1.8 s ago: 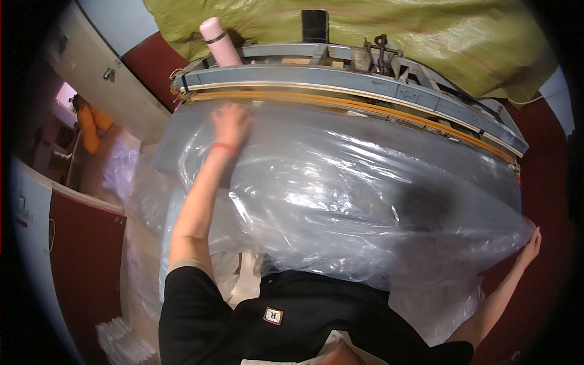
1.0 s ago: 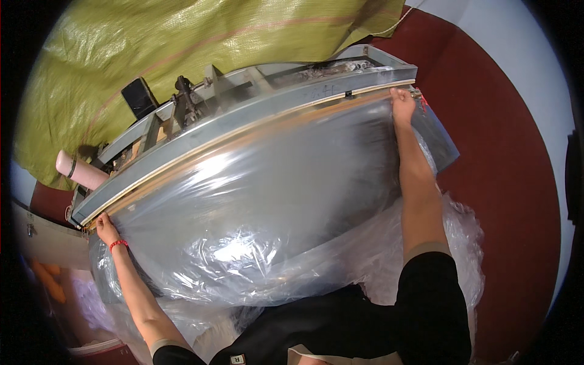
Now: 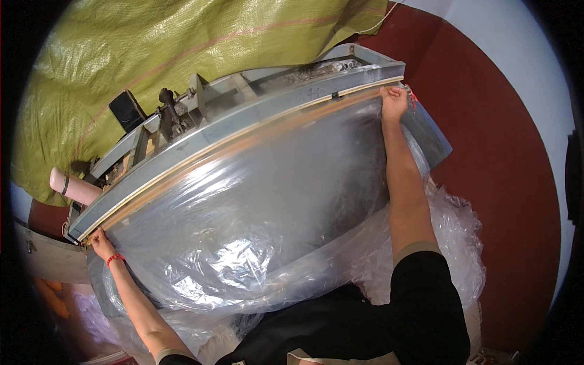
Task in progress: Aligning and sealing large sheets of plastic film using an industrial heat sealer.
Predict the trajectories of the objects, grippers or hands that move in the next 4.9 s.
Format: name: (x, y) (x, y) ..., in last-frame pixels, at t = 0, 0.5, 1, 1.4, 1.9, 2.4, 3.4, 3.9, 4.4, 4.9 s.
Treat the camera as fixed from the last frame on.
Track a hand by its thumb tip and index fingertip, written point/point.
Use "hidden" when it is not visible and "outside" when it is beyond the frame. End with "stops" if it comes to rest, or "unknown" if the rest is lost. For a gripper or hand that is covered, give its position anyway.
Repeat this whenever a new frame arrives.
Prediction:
large clear plastic film sheet: (260, 214) (260, 223) (252, 248) (203, 297) (235, 289) (234, 299) (298, 224) (303, 265) (236, 315) (238, 270)
left hand: (97, 228)/(100, 232) (91, 240)/(95, 238) (109, 253)/(111, 258) (122, 297)/(124, 297) (179, 332)/(178, 330) (69, 293)/(66, 291) (350, 283)/(356, 253) outside (65, 320)/(62, 317) (147, 277)/(132, 258)
right hand: (384, 86)/(392, 87) (401, 86)/(397, 91) (430, 112)/(431, 110) (191, 218)/(176, 182) (308, 141)/(306, 136) (465, 133)/(465, 137) (440, 130)/(441, 130) (442, 130)/(443, 131) (439, 126)/(442, 125) (439, 127)/(443, 126)

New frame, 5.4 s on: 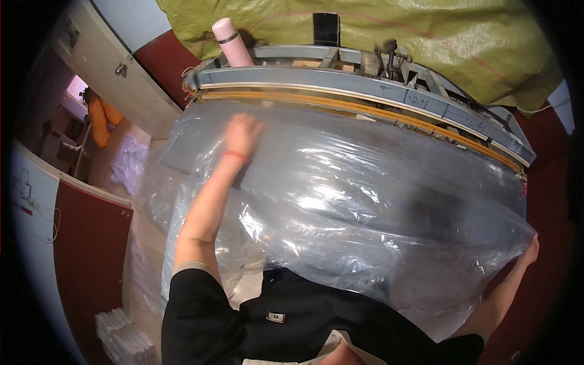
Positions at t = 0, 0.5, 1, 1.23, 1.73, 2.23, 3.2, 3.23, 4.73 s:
large clear plastic film sheet: (338, 210) (362, 208) (385, 189) (387, 188) (377, 193) (333, 207) (337, 239) (339, 230) (411, 239)
left hand: (263, 125)/(254, 125) (238, 104)/(239, 107) (216, 94)/(216, 100) (215, 95)/(214, 99) (219, 97)/(219, 96) (235, 133)/(235, 128) (158, 155)/(161, 150) (149, 138)/(151, 131) (394, 235)/(393, 238)
right hand: (536, 234)/(533, 234) (545, 228)/(541, 224) (513, 165)/(512, 169) (519, 169)/(520, 173) (520, 175)/(518, 176) (499, 138)/(501, 125) (536, 249)/(535, 251) (535, 250)/(534, 252) (526, 230)/(526, 231)

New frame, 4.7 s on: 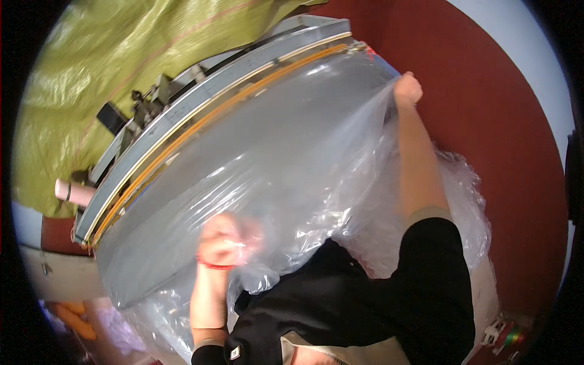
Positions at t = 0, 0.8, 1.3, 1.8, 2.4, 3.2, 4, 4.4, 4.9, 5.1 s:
large clear plastic film sheet: (283, 205) (246, 233) (247, 240) (248, 228) (239, 210) (228, 201) (223, 236) (206, 267) (211, 244) (217, 226)
left hand: (230, 235)/(233, 236) (149, 257)/(144, 252) (193, 286)/(190, 286) (171, 232)/(157, 217) (114, 228)/(117, 227) (101, 228)/(105, 228) (140, 208)/(145, 214) (140, 231)/(138, 229) (135, 208)/(138, 206) (134, 190)/(137, 192)
right hand: (407, 78)/(409, 80) (403, 76)/(408, 78) (403, 76)/(409, 78) (415, 72)/(415, 75) (390, 51)/(389, 54) (337, 50)/(339, 49) (376, 55)/(380, 48) (152, 230)/(150, 219) (216, 173)/(217, 165) (233, 131)/(238, 132)

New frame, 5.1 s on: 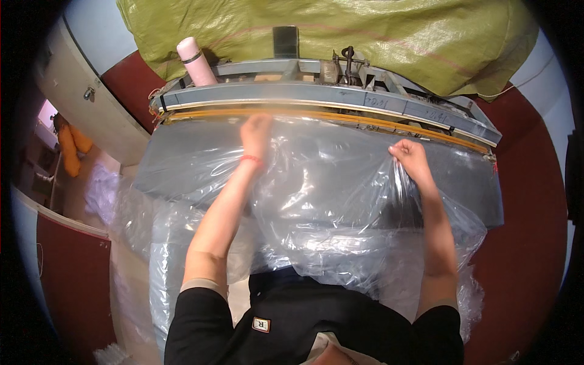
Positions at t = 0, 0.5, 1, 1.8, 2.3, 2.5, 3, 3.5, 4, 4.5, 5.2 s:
large clear plastic film sheet: (319, 205) (323, 198) (319, 206) (310, 224) (307, 228) (294, 226) (268, 206) (305, 213) (356, 214) (390, 236) (324, 232)
left hand: (268, 115)/(269, 119) (263, 113)/(258, 117) (265, 120)/(262, 127) (271, 152)/(263, 148) (248, 192)/(245, 193) (199, 234)/(201, 231) (119, 143)/(110, 138) (166, 148)/(156, 144) (411, 261)/(418, 240) (359, 320)/(377, 314) (142, 215)/(150, 181)
right hand: (390, 149)/(393, 153) (390, 133)/(395, 138) (392, 138)/(396, 141) (296, 145)/(295, 143) (303, 131)/(300, 130) (393, 125)/(391, 125) (497, 186)/(497, 188) stops

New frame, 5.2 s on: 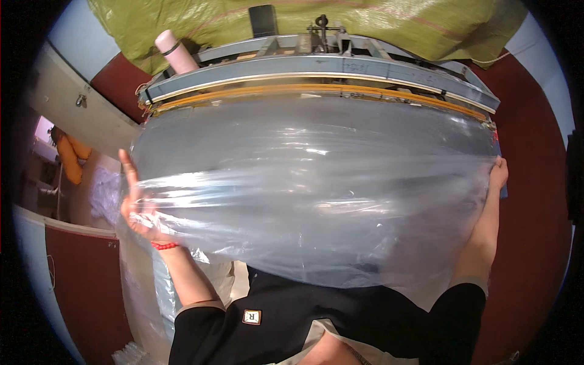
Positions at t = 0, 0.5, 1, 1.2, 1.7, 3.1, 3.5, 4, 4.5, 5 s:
large clear plastic film sheet: (310, 205) (298, 210) (273, 185) (290, 188) (291, 193) (301, 192) (312, 190) (340, 168) (341, 166) (303, 173)
left hand: (126, 202)/(131, 169) (186, 216)/(192, 203) (95, 123)/(91, 116) (196, 160)/(196, 138) (201, 147)/(198, 127) (223, 120)/(219, 116) (218, 116)/(215, 115) (185, 102)/(186, 106) (178, 101)/(182, 105) (171, 117)/(168, 116)
right hand: (498, 157)/(499, 158) (500, 157)/(500, 160) (499, 157)/(500, 160) (500, 157)/(501, 159) (500, 158)/(501, 161) (516, 173)/(513, 171) (516, 171)/(514, 170) (477, 115)/(475, 119) (485, 118)/(484, 120) (391, 72)/(398, 69)

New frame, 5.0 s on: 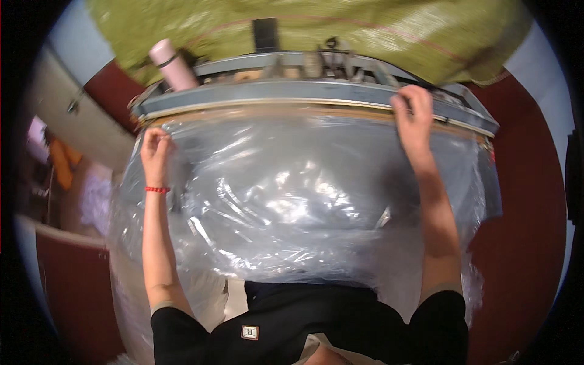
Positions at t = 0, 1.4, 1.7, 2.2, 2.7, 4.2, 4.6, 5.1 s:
large clear plastic film sheet: (306, 201) (315, 221) (320, 215) (317, 226) (329, 213) (332, 196) (326, 196) (317, 219)
left hand: (167, 138)/(164, 137) (220, 223)/(218, 225) (195, 169)/(197, 168) (213, 176)/(214, 172) (248, 133)/(243, 133) (194, 114)/(191, 119) (180, 123)/(177, 121) (231, 145)/(235, 148)
right hand: (401, 101)/(407, 98) (482, 183)/(485, 186) (482, 183)/(484, 187) (483, 184)/(484, 187) (494, 211)/(492, 212) (466, 134)/(467, 137) (469, 134)/(467, 135) (469, 231)/(469, 236)

